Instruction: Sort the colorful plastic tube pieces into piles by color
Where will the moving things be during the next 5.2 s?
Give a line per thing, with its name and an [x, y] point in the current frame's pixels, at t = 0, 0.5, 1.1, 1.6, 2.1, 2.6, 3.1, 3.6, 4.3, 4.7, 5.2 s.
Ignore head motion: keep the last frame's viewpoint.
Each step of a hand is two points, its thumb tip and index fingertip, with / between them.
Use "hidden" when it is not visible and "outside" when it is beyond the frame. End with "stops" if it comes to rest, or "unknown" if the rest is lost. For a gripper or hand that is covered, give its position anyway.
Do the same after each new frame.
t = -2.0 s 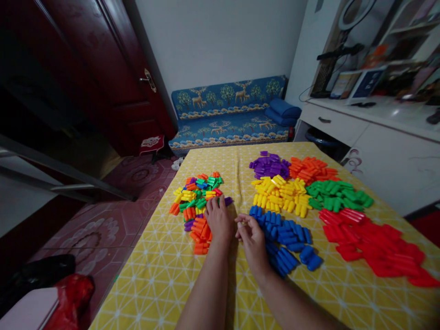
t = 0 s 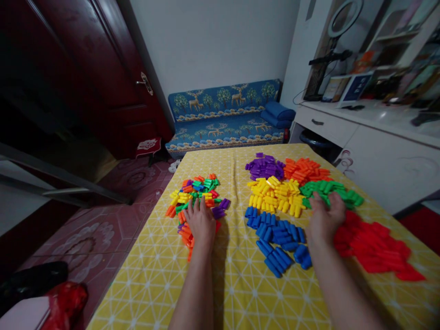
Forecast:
purple tube piece: [218, 213] [229, 210] [243, 208] hidden hidden hidden hidden hidden hidden hidden hidden
purple tube piece: [225, 204] [225, 204] [225, 204] [227, 203] [228, 203] [240, 169] [236, 159] stops
red tube piece: [214, 194] [214, 194] [214, 194] [214, 194] [214, 194] [214, 194] hidden hidden [231, 208] [237, 209] [260, 210]
green tube piece: hidden hidden hidden hidden hidden hidden hidden hidden [220, 204] [225, 208] [229, 209]
left hand: [206, 210]/[204, 198] [225, 214]/[228, 203] [237, 205]/[237, 200] [229, 210]/[231, 198] [225, 205]/[228, 201] [237, 176]/[237, 171] [217, 202]/[215, 190] [220, 202]/[219, 198] [226, 207]/[226, 205] [234, 212]/[233, 207] [238, 213]/[238, 210]

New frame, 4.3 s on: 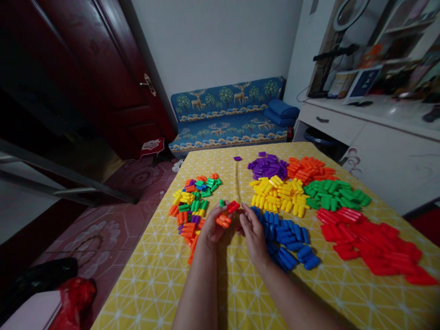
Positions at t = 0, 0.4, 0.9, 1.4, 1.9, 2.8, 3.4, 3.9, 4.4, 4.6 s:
red tube piece: [233, 207] [239, 209] [261, 209] [344, 218] hidden hidden hidden hidden hidden hidden
green tube piece: [222, 204] [227, 207] [231, 209] [234, 208] [236, 217] hidden hidden hidden hidden hidden
orange tube piece: [223, 221] [228, 224] [230, 225] [234, 227] [235, 235] [233, 217] [251, 211] [253, 210] [290, 179] hidden
left hand: [228, 207]/[228, 204] [235, 211]/[235, 206] [240, 212]/[240, 209] [242, 212]/[244, 208] [246, 220]/[247, 224] [237, 205]/[237, 199] [235, 214]/[234, 196] [239, 209]/[232, 196] [238, 206]/[232, 201] [239, 205]/[236, 202]
right hand: [241, 214]/[241, 204] [239, 218]/[242, 203] [266, 211]/[269, 208] [337, 215]/[336, 210] [246, 220]/[234, 214] [251, 218]/[246, 202] [249, 212]/[248, 210] [256, 210]/[255, 209] [292, 180]/[294, 178] [308, 164]/[310, 163]

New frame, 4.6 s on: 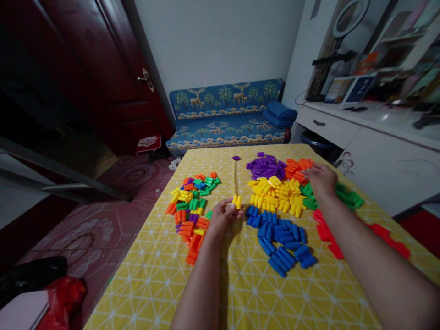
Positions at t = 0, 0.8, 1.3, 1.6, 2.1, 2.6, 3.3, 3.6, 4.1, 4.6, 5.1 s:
yellow tube piece: [237, 202] [261, 199] hidden hidden hidden hidden hidden hidden hidden hidden hidden
green tube piece: hidden hidden hidden hidden hidden [216, 206] [233, 217] [237, 215] hidden hidden hidden
green tube piece: hidden hidden hidden hidden hidden hidden hidden [221, 209] [226, 199] [243, 209] [298, 194]
yellow tube piece: hidden hidden hidden hidden hidden hidden hidden [216, 213] [216, 205] [226, 211] [223, 210]
left hand: [238, 204]/[235, 201] [240, 207]/[239, 206] [230, 199]/[230, 197] [200, 202]/[200, 197] [208, 208]/[212, 200] [218, 209]/[220, 199] [232, 202]/[233, 212] [213, 195]/[218, 204] [229, 203]/[222, 195] [241, 210]/[238, 201] [233, 203]/[231, 197]
right hand: [306, 165]/[308, 165] [258, 201]/[257, 195] [236, 221]/[236, 207] [227, 229]/[225, 217] [228, 230]/[226, 218] [228, 227]/[229, 215] [235, 219]/[235, 214] [242, 216]/[242, 213] [331, 197]/[346, 195] [269, 203]/[268, 196] [299, 191]/[301, 190]

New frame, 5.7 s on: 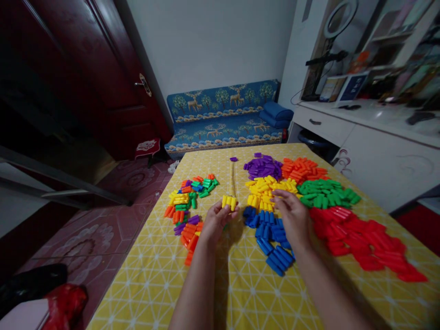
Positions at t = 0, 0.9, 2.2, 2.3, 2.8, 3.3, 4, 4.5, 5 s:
yellow tube piece: [230, 203] [256, 190] hidden hidden hidden hidden hidden hidden hidden
left hand: [232, 207]/[233, 201] [220, 233]/[222, 219] [234, 218]/[235, 219] [232, 215]/[233, 216] [213, 193]/[215, 192] [217, 187]/[218, 178] [206, 182]/[199, 174] [215, 195]/[213, 193] [179, 190]/[177, 187]
right hand: [276, 198]/[277, 192] [253, 195]/[253, 184] [305, 191]/[323, 187] [281, 196]/[294, 188] [232, 214]/[233, 208] [230, 216]/[231, 208] stops

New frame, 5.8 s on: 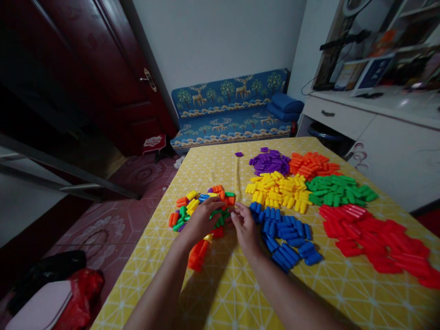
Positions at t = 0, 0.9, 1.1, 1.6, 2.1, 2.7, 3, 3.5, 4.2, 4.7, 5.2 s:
yellow tube piece: hidden [216, 203] [225, 204] [238, 209] [262, 181] hidden hidden hidden hidden hidden hidden
yellow tube piece: hidden [222, 208] [233, 209] [231, 204] [236, 204] [239, 203] [249, 200] hidden hidden hidden hidden
orange tube piece: hidden hidden hidden hidden hidden hidden hidden hidden hidden [232, 214] [244, 208]
left hand: [218, 214]/[229, 205] [216, 205]/[212, 197] [229, 205]/[222, 199] [227, 204]/[230, 200] [236, 202]/[237, 201] [236, 202]/[238, 201] [238, 204]/[239, 201] [240, 207]/[243, 204] [230, 208]/[229, 196] [224, 204]/[227, 197] [242, 215]/[240, 213]
right hand: [232, 212]/[235, 204] [232, 215]/[234, 204] [233, 215]/[236, 203] [235, 215]/[242, 207] [261, 185]/[262, 176] [246, 197]/[246, 192] [253, 204]/[254, 200] [301, 196]/[301, 192] [239, 220]/[236, 212] [240, 219]/[238, 211] [247, 214]/[247, 204]

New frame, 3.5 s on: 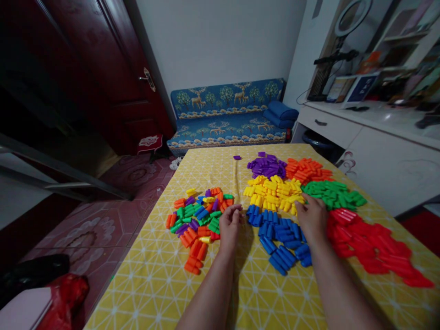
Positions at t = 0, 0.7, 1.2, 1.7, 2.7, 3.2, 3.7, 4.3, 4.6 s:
orange tube piece: hidden hidden [231, 216] [244, 210] [279, 183] hidden hidden hidden hidden
orange tube piece: hidden hidden hidden [232, 215] [238, 219] [239, 217] [249, 210] hidden hidden
left hand: [239, 210]/[241, 207] [228, 210]/[228, 199] [223, 206]/[226, 199] [242, 217]/[240, 215] [250, 217]/[249, 215] [246, 221]/[242, 202] [254, 219]/[248, 205] [251, 216]/[250, 212] [239, 216]/[243, 210]
right hand: [297, 200]/[297, 196] [238, 222]/[235, 214] [238, 221]/[236, 213] [246, 216]/[246, 207] [279, 184]/[282, 182] unknown

